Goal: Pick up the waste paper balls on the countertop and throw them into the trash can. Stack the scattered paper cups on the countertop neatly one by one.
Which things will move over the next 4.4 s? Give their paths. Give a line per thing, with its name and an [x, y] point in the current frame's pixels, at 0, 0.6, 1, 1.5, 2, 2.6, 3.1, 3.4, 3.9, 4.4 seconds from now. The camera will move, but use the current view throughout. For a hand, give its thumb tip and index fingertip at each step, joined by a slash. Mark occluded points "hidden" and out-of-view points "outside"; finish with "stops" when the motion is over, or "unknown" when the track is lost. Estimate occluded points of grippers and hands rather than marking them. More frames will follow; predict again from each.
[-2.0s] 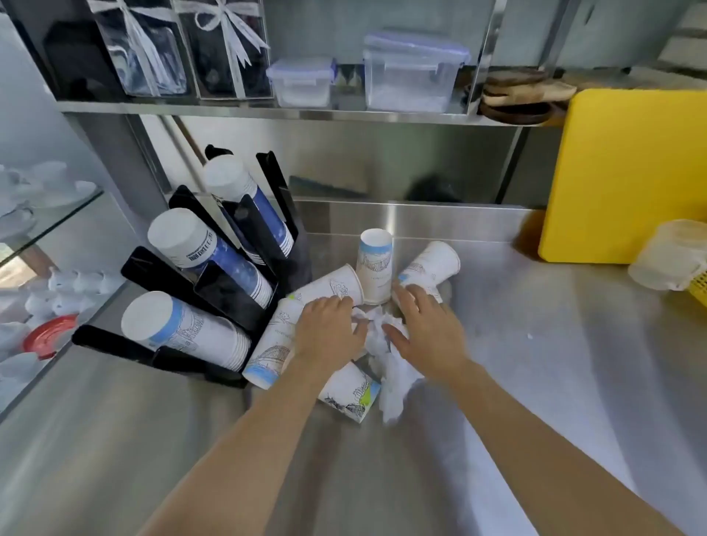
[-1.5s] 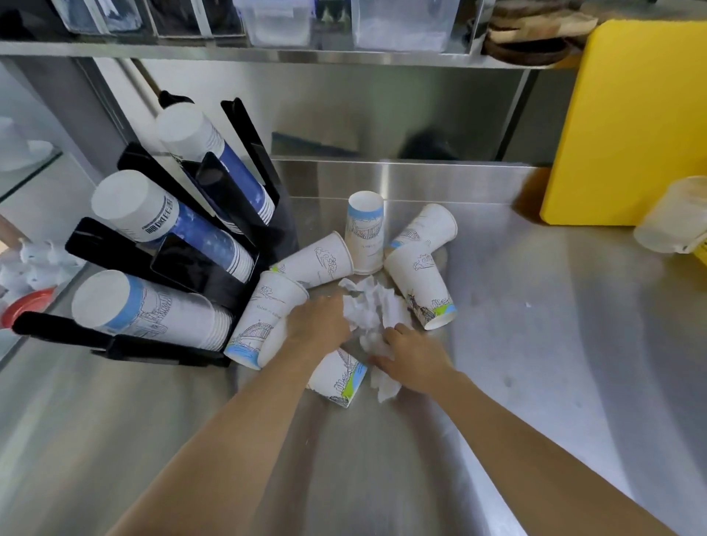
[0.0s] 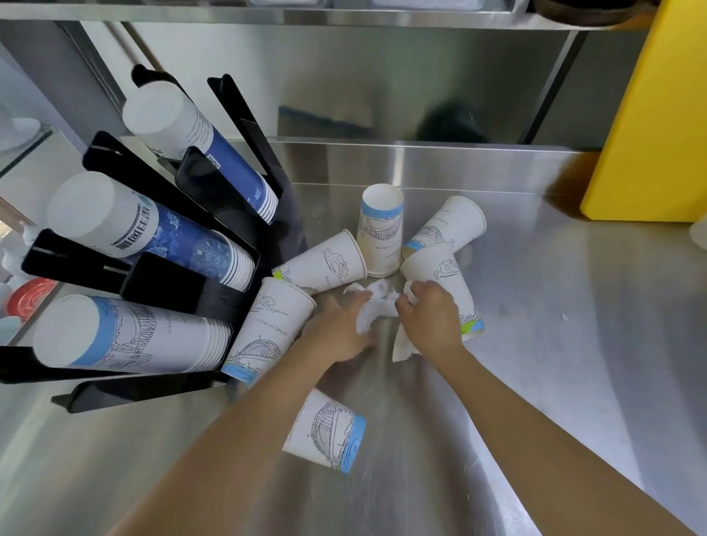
crumpled white paper: [370, 307] [338, 303] [307, 318] [200, 398] outside outside outside outside outside hidden
crumpled white paper: [404, 337] [371, 289] [402, 340] [354, 399] outside outside outside outside outside hidden
left hand: [386, 336]/[371, 294] [348, 288]/[332, 306] [315, 307]/[306, 316] [230, 371]/[228, 394] outside outside outside outside outside [121, 492]/[107, 445]
right hand: [403, 297]/[410, 307] [359, 286]/[367, 276] [384, 296]/[392, 291] [307, 310]/[312, 330] outside outside outside outside outside [156, 451]/[173, 374]

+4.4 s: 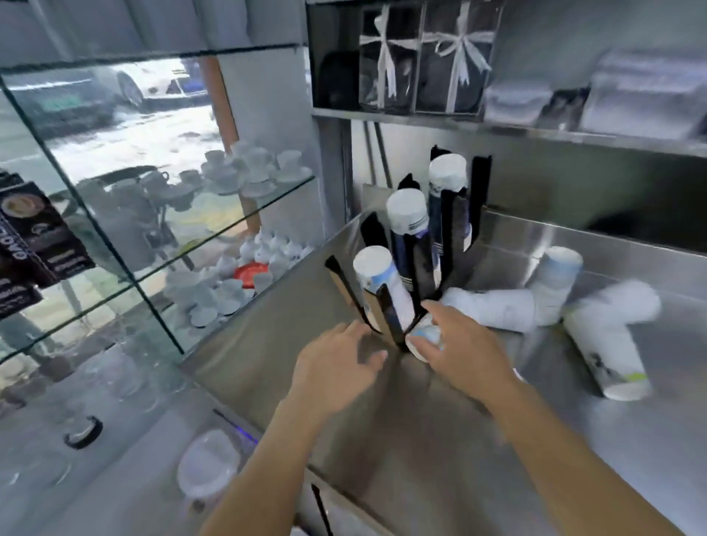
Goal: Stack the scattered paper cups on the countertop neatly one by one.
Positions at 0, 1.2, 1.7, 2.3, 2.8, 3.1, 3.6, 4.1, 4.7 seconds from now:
white printed paper cup: [608, 354] [608, 354] [608, 354] [608, 354] [599, 350] [637, 310] [581, 243] [504, 333] [497, 327]
left hand: [385, 346]/[373, 325] [498, 369]/[478, 331] [493, 358]/[472, 316] [633, 328]/[612, 293] [625, 365]/[586, 351] [650, 343]/[594, 265] [595, 277]/[567, 178] [500, 345]/[486, 312] [493, 298]/[490, 285]
right hand: [409, 332]/[420, 300] [500, 372]/[516, 332] [508, 382]/[538, 333] [625, 335]/[635, 318] [613, 350]/[622, 346] [644, 336]/[704, 274] [569, 283]/[647, 194] [526, 345]/[521, 321] [547, 315]/[546, 308]

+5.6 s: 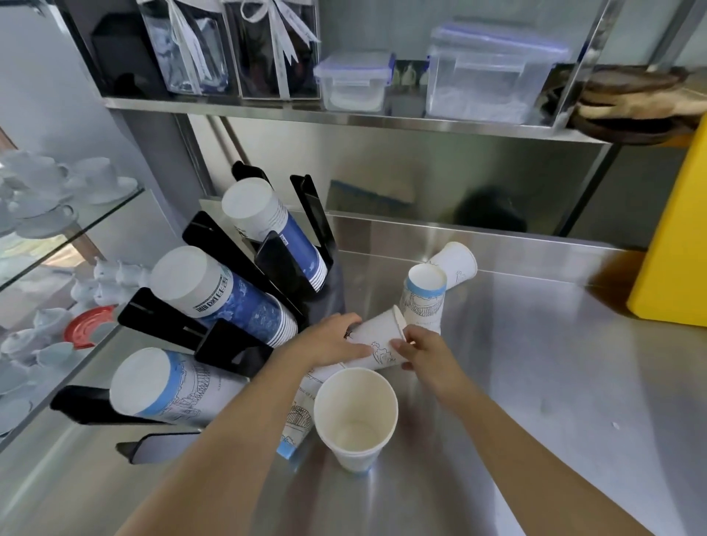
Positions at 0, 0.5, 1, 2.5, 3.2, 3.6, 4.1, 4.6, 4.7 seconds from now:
white printed paper cup: [371, 341] [376, 274] [372, 336] [360, 404] [360, 404] hidden hidden hidden hidden
white printed paper cup: [300, 416] [300, 416] [300, 416] [325, 368] [365, 298] [363, 397] [365, 404] stops
left hand: [374, 351]/[367, 324] [393, 299]/[365, 240] [377, 360]/[341, 259] [331, 378]/[310, 353] [354, 297]/[319, 225] [337, 432]/[319, 381] [323, 347]/[329, 336] [428, 217]/[420, 223] [421, 240]/[412, 245]
right hand: [391, 340]/[399, 353] [377, 284]/[418, 229] [371, 355]/[419, 263] [348, 366]/[348, 367] [382, 300]/[407, 241] [375, 440]/[380, 376] [417, 373]/[427, 332] [476, 257]/[493, 249] [472, 256]/[491, 250]

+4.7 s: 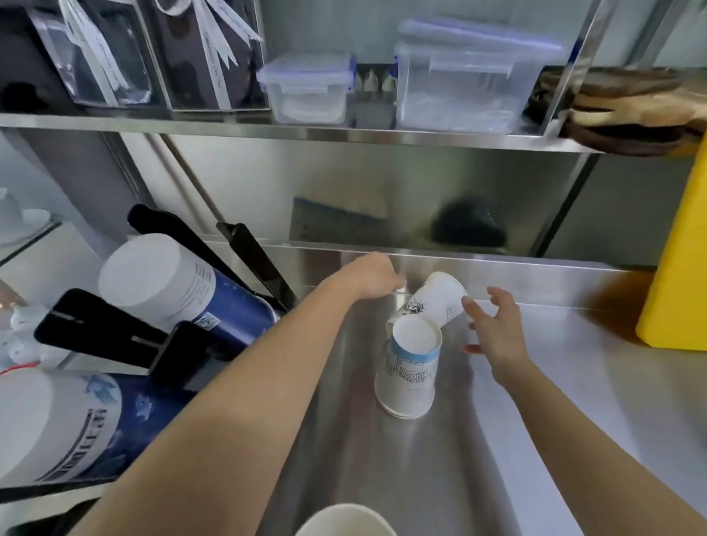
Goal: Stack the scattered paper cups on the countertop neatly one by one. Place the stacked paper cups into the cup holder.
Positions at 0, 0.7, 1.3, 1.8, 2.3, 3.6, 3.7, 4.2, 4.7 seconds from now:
white printed paper cup: outside outside outside outside outside [421, 323] [417, 349] [414, 340] [287, 222]
white printed paper cup: [432, 302] [446, 264] [480, 262] outside outside hidden hidden hidden hidden
white printed paper cup: [409, 366] [409, 366] [409, 366] [409, 366] [409, 366] [409, 366] [418, 416] [417, 435] outside
left hand: [404, 280]/[393, 286] [438, 274]/[416, 276] [474, 296]/[404, 142] outside/[320, 443] outside [450, 373]/[450, 330] [440, 400]/[441, 364] [445, 426]/[439, 380] unknown
right hand: [465, 294]/[486, 283] [458, 257]/[479, 251] [525, 239]/[605, 163] outside/[458, 479] outside/[370, 526] [439, 312]/[412, 322] [435, 340]/[406, 347] [430, 348]/[403, 346] [309, 277]/[228, 254]

